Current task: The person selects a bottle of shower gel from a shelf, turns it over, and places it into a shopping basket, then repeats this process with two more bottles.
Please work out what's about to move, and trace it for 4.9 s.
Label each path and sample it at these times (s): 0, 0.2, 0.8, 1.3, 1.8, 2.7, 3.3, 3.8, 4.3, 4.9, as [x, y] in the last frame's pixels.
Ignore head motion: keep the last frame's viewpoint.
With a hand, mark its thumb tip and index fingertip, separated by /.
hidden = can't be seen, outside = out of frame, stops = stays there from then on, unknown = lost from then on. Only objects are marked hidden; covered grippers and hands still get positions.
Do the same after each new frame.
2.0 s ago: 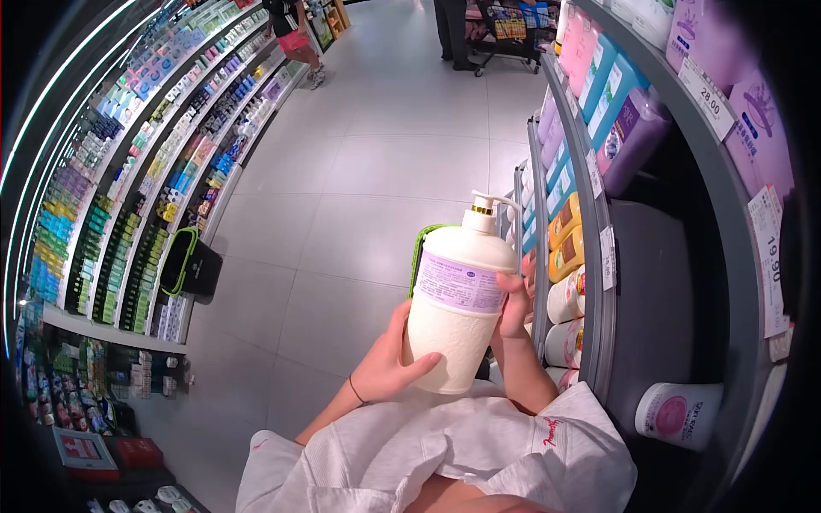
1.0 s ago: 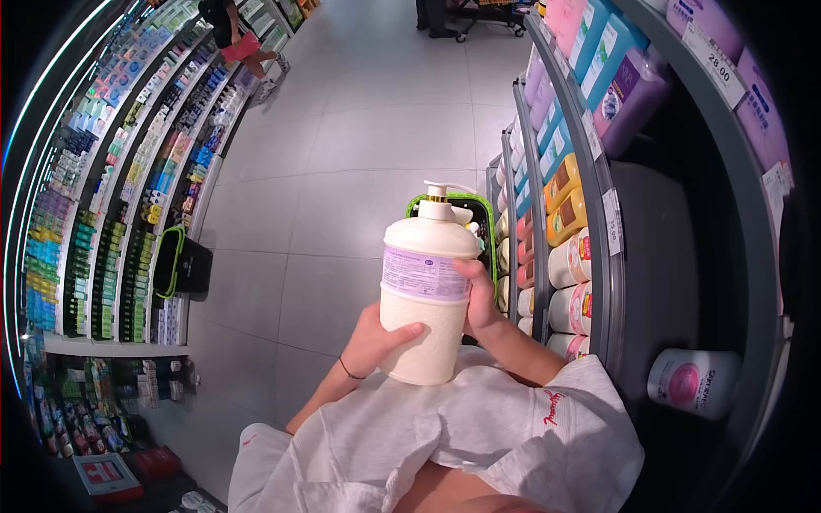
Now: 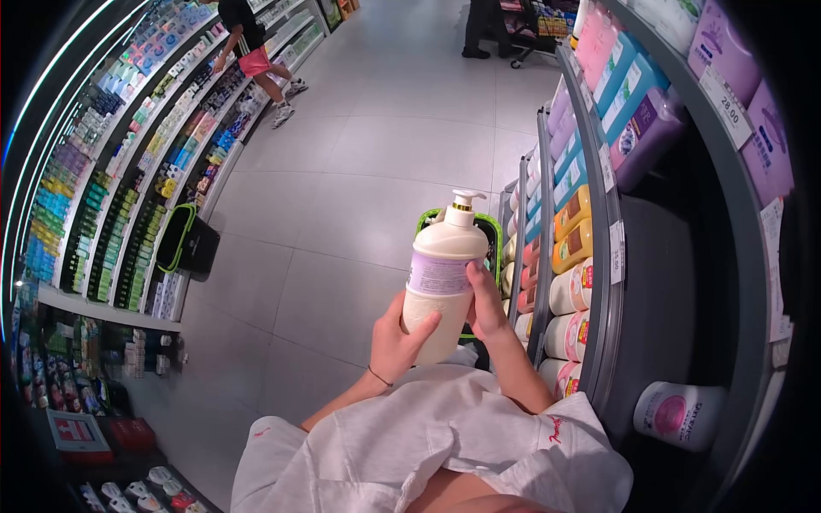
cream pump bottle with lavender label: [444, 285] [451, 283] [468, 298] [469, 301] [468, 302] [459, 307] [458, 310] [445, 310] [442, 308] [431, 290]
left hand: [438, 316]/[422, 290] [442, 318]/[430, 292] [438, 332]/[438, 294] [440, 331]/[441, 297] [440, 331]/[440, 299] [434, 314]/[433, 288] [439, 320]/[450, 290] [423, 318]/[434, 289] [421, 302]/[433, 287] [406, 285]/[416, 273]
right hand: [472, 264]/[452, 250] [482, 258]/[458, 249] [510, 254]/[467, 258] [510, 254]/[467, 260] [507, 256]/[460, 267] [496, 259]/[449, 273] [485, 272]/[463, 264] [475, 271]/[446, 263] [477, 280]/[449, 266] [430, 303]/[434, 267]

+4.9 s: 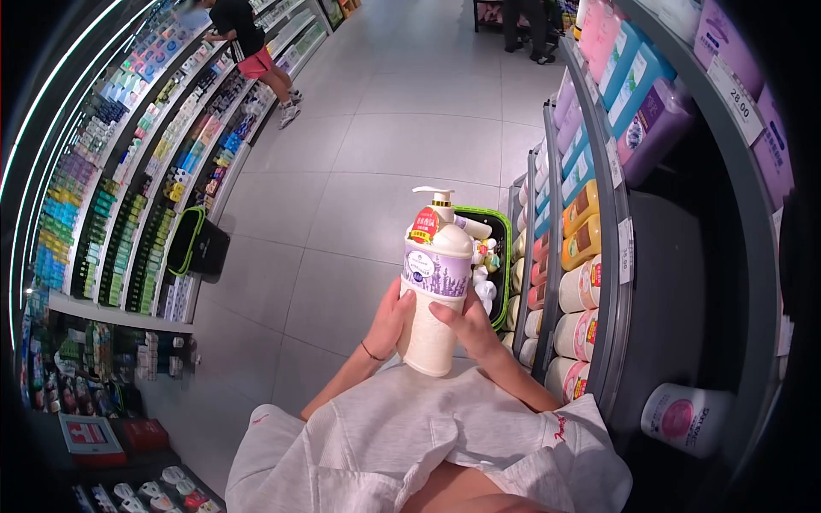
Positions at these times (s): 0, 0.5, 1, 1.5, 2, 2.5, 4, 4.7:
cream pump bottle with lavender label: [435, 292] [447, 291] [458, 292] [462, 293] [460, 290] [471, 295] [380, 268] [370, 288]
left hand: [410, 288]/[420, 275] [431, 305]/[420, 276] [422, 286]/[429, 273] [421, 296]/[428, 282] [427, 293]/[435, 277] [460, 316]/[450, 271] [346, 275]/[359, 274] [352, 262]/[373, 283]
right hand: [433, 307]/[438, 269] [451, 304]/[448, 275] [474, 307]/[458, 269] [496, 291]/[455, 271] [478, 287]/[467, 267] [505, 266]/[483, 255] [415, 237]/[396, 234] [387, 299]/[384, 246]

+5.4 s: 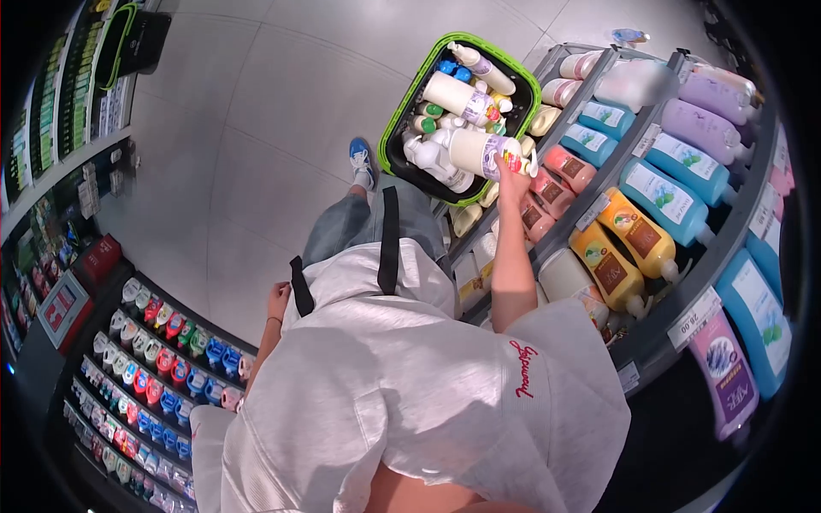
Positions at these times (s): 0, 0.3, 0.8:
cream pump bottle with lavender label: [485, 154] [462, 131] [442, 124]
left hand: [286, 286]/[286, 284] [296, 300]/[295, 297] [296, 312]/[295, 307]
right hand: [496, 156]/[510, 153] [479, 134]/[487, 134] [461, 126]/[466, 127]

